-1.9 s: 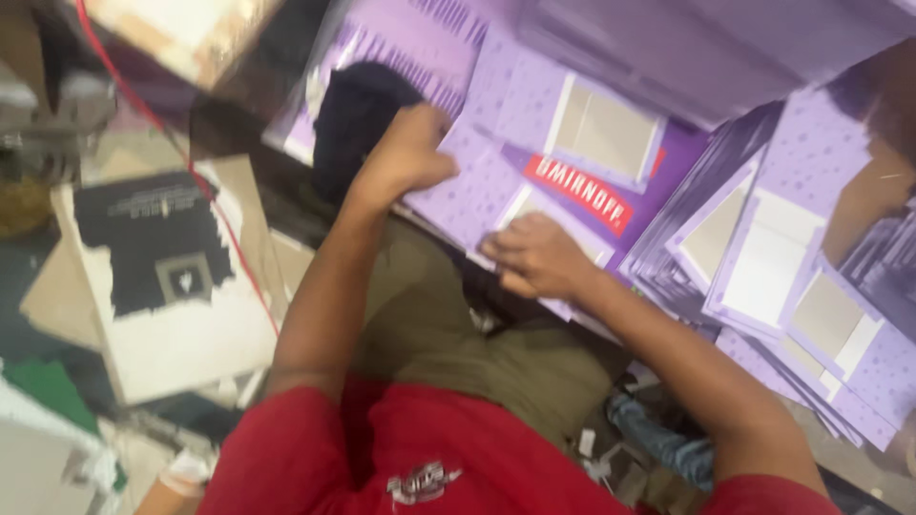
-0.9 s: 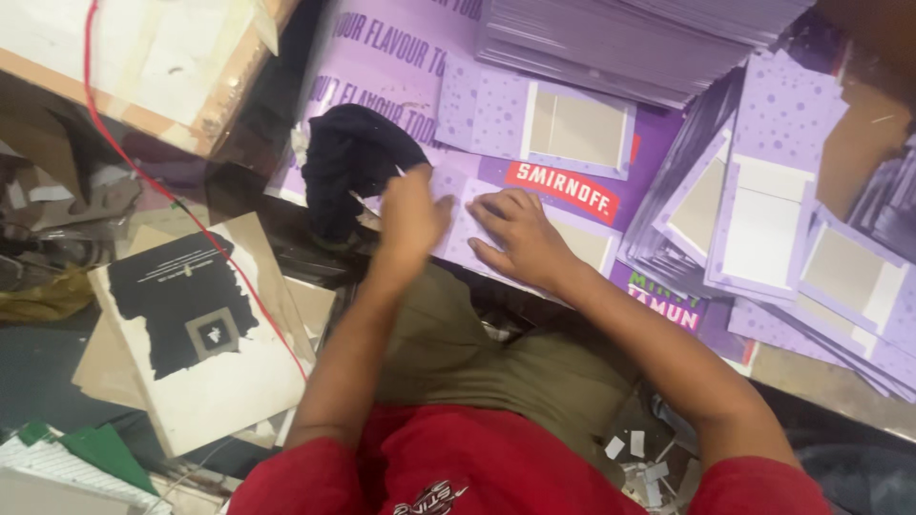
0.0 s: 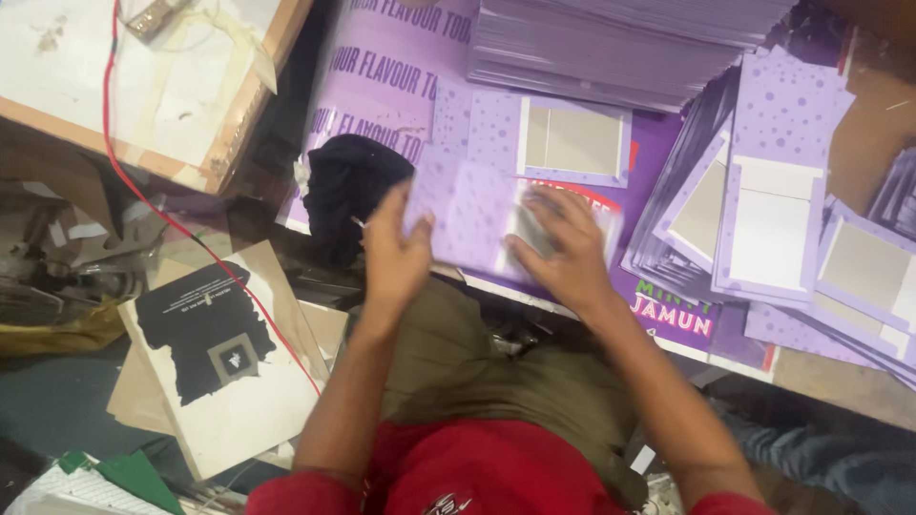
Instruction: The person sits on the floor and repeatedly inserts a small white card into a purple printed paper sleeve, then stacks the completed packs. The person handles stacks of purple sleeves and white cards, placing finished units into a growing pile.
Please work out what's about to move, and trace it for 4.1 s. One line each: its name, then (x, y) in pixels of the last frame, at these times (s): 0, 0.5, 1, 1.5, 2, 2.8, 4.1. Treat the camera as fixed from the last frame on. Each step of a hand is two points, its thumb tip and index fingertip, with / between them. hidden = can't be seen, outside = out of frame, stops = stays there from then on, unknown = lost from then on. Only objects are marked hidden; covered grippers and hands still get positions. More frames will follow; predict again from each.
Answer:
black cloth: (351, 193) (351, 193) (351, 193) (351, 193) (351, 193) (351, 193) (392, 163)
purple dotted sleeve with grey panel: (512, 229) (547, 125) stops
purple dotted sleeve with white panel: (780, 179) (788, 168) (767, 177) (755, 177) (744, 180) (814, 306) (512, 247)
left hand: (425, 216)/(417, 178) (474, 127)/(433, 94) (472, 129)/(436, 94) (687, 310)/(699, 276) (671, 265)/(656, 246) (692, 363)/(734, 365) (394, 160)/(369, 118)
right hand: (515, 237)/(525, 205) (700, 250)/(826, 223) (731, 251)/(782, 230) (703, 263)/(743, 262) (703, 289)/(748, 274) (762, 340)/(718, 276) (600, 268)/(576, 258)

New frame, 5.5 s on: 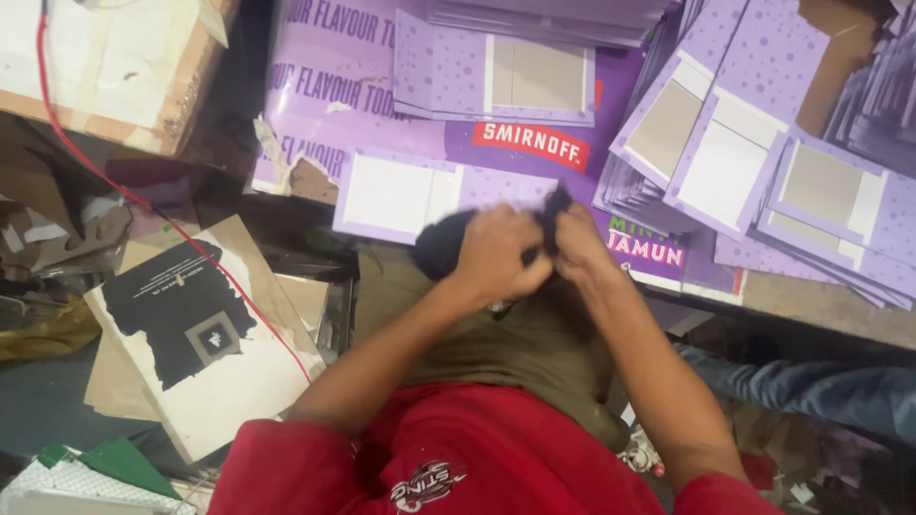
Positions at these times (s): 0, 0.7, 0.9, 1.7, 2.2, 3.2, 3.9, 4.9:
black cloth: (472, 240) (448, 196) (348, 129) (438, 189) (555, 288) (357, 61) stops
purple dotted sleeve with white panel: (451, 205) (419, 174) (434, 190) (434, 171) (451, 183) (504, 257) (470, 194) (462, 193)
left hand: (542, 253)/(533, 245) (497, 204)/(497, 183) (340, 132)/(332, 119) (396, 125)/(333, 87) (433, 162)/(409, 109) (403, 244)/(483, 182) (518, 233)/(512, 158) (516, 230)/(511, 159)
right hand: (546, 199)/(536, 195) (522, 246)/(490, 234) (506, 273)/(489, 241) (428, 172)/(446, 148) (563, 281)/(573, 265) (622, 230)/(633, 198) (538, 173)/(554, 147) (524, 196)/(555, 172)

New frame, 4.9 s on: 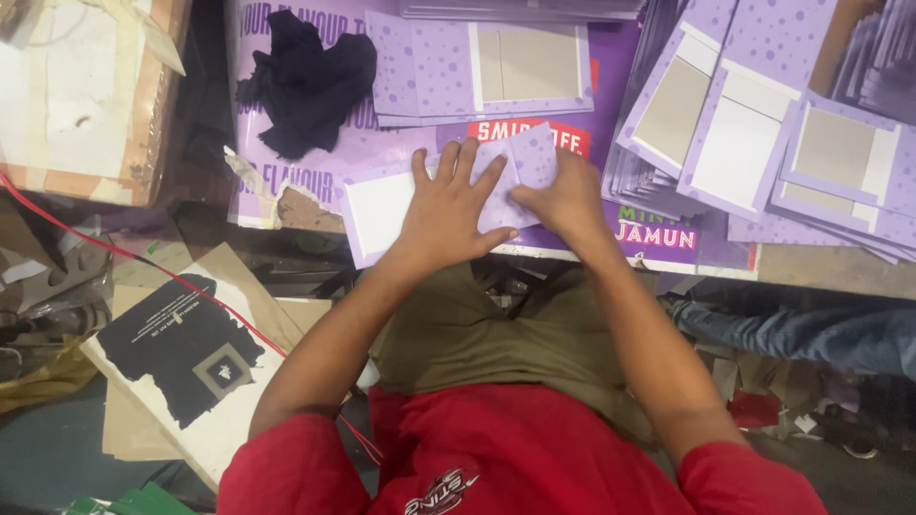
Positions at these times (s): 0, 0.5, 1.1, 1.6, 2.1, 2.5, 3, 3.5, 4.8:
purple dotted sleeve with white panel: (451, 197) (458, 195) (455, 195) (476, 191) (478, 188) (475, 187) (452, 200) (480, 239) (502, 75)
purple dotted sleeve with white panel: (754, 93) (754, 93) (754, 93) (754, 93) (754, 93) (754, 93) (754, 93) (754, 93) (826, 111)
left hand: (513, 232)/(498, 156) (511, 232)/(501, 157) (515, 232)/(482, 148) (498, 227)/(471, 157) (492, 230)/(461, 136) (490, 232)/(445, 129) (492, 227)/(451, 129) (468, 218)/(450, 133) (482, 156)/(468, 135)
right hand: (517, 191)/(547, 160) (522, 216)/(548, 185) (524, 205)/(548, 173) (550, 193)/(554, 167) (505, 187)/(511, 168) (527, 199)/(526, 173) (493, 230)/(504, 184) (529, 199)/(521, 176) (864, 237)/(902, 200)

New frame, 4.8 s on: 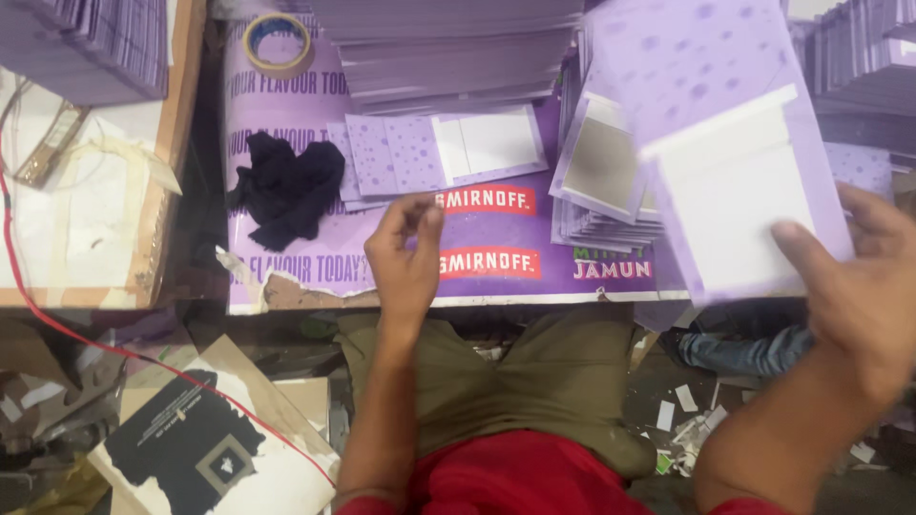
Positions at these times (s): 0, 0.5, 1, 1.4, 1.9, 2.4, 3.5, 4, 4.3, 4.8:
black cloth: (289, 186) (289, 186) (289, 186) (289, 186) (289, 186) (289, 186) (282, 178) (370, 207) (407, 235) (231, 280)
purple dotted sleeve with white panel: (723, 136) (449, 260) (478, 268) (449, 260) (441, 254) (446, 257) (412, 271) (402, 250) (403, 254) (423, 170)
left hand: (438, 206)/(428, 191) (383, 272)/(363, 248) (445, 297)/(448, 282) (389, 266)/(384, 267) (373, 241)/(350, 227) (371, 253)/(363, 244) (297, 214)/(267, 226) (384, 236)/(359, 218) (421, 253)/(412, 230) (204, 281)/(224, 299)
right hand: (777, 232)/(802, 198) (477, 336)/(460, 279) (454, 293)/(444, 272) (449, 280)/(436, 255) (425, 294)/(399, 256) (423, 300)/(398, 259) (483, 256)/(490, 239) (497, 240)/(492, 236) (505, 244)/(498, 236) (519, 216)/(505, 207)

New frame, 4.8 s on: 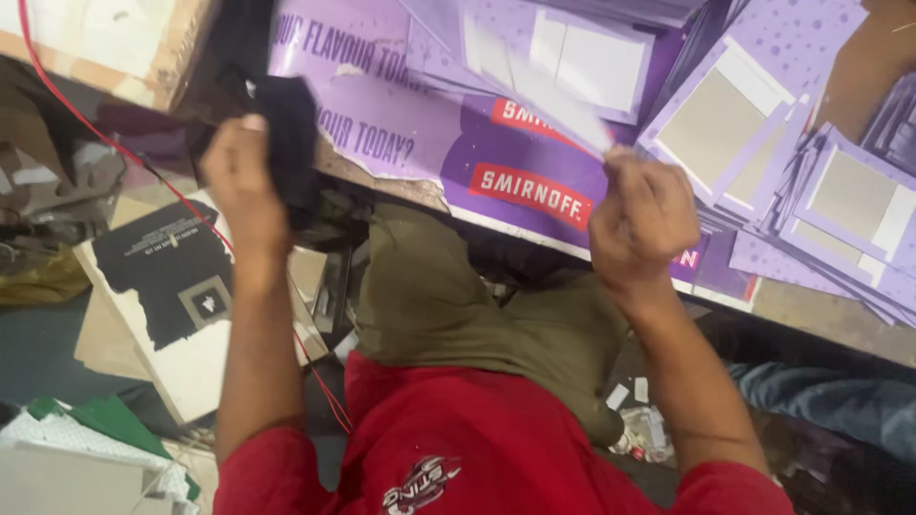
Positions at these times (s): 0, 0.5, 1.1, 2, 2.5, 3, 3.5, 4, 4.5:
black cloth: (281, 140) (411, 130) (419, 124) (514, 209) (258, 157) (377, 156) (306, 127) stops
purple dotted sleeve with white panel: (530, 89) (512, 77) stops
purple dotted sleeve with grey panel: (744, 93) (764, 121) (804, 147) (435, 206) (513, 186) (498, 206) (492, 199) (515, 214) (514, 218)
left hand: (253, 130)/(266, 158) (430, 101)/(388, 108) (427, 114)/(393, 110) (497, 214)/(506, 187) (253, 197)/(227, 174) (373, 148)/(377, 116) (458, 183)/(393, 136) (524, 247)/(516, 182) (468, 207)/(458, 190)
right hand: (618, 176)/(612, 161) (649, 157)/(734, 115) (754, 185)/(814, 130) (538, 203)/(531, 189) (581, 281)/(572, 274) (584, 286)/(571, 277) (497, 265)/(482, 208) (498, 257)/(488, 222) (478, 268)/(468, 223)

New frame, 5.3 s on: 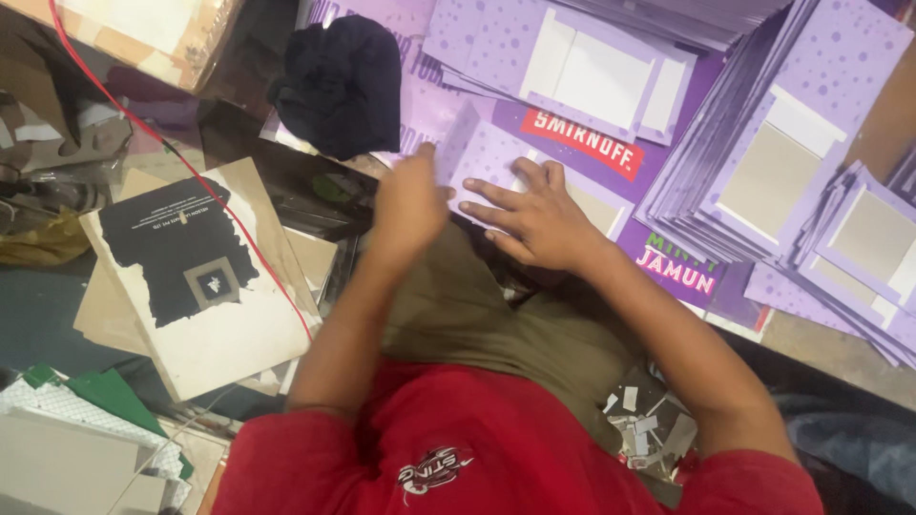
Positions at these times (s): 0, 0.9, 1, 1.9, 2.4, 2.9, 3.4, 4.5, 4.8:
black cloth: (336, 86) (361, 79) (368, 71) (577, 202) (270, 122) (481, 164) (343, 108) stops
purple dotted sleeve with grey panel: (527, 186) (554, 59) stops
purple dotted sleeve with grey panel: (804, 122) (845, 122) (868, 134) (506, 165) (523, 209) (528, 210) (560, 196) (547, 218) (539, 205)
left hand: (456, 186)/(449, 158) (440, 71)/(389, 10) (407, 76)/(344, 15) (576, 214)/(603, 182) (262, 128)/(242, 91) (475, 165)/(489, 135) (500, 154)/(473, 117) (469, 177)/(460, 170) (461, 170)/(443, 150)
right hand: (495, 240)/(466, 211) (743, 216)/(788, 201) (811, 217)/(852, 177) (589, 214)/(573, 204) (613, 257)/(598, 228) (610, 270)/(570, 248) (561, 280)/(556, 226) (504, 261)/(492, 197) (498, 260)/(493, 196)

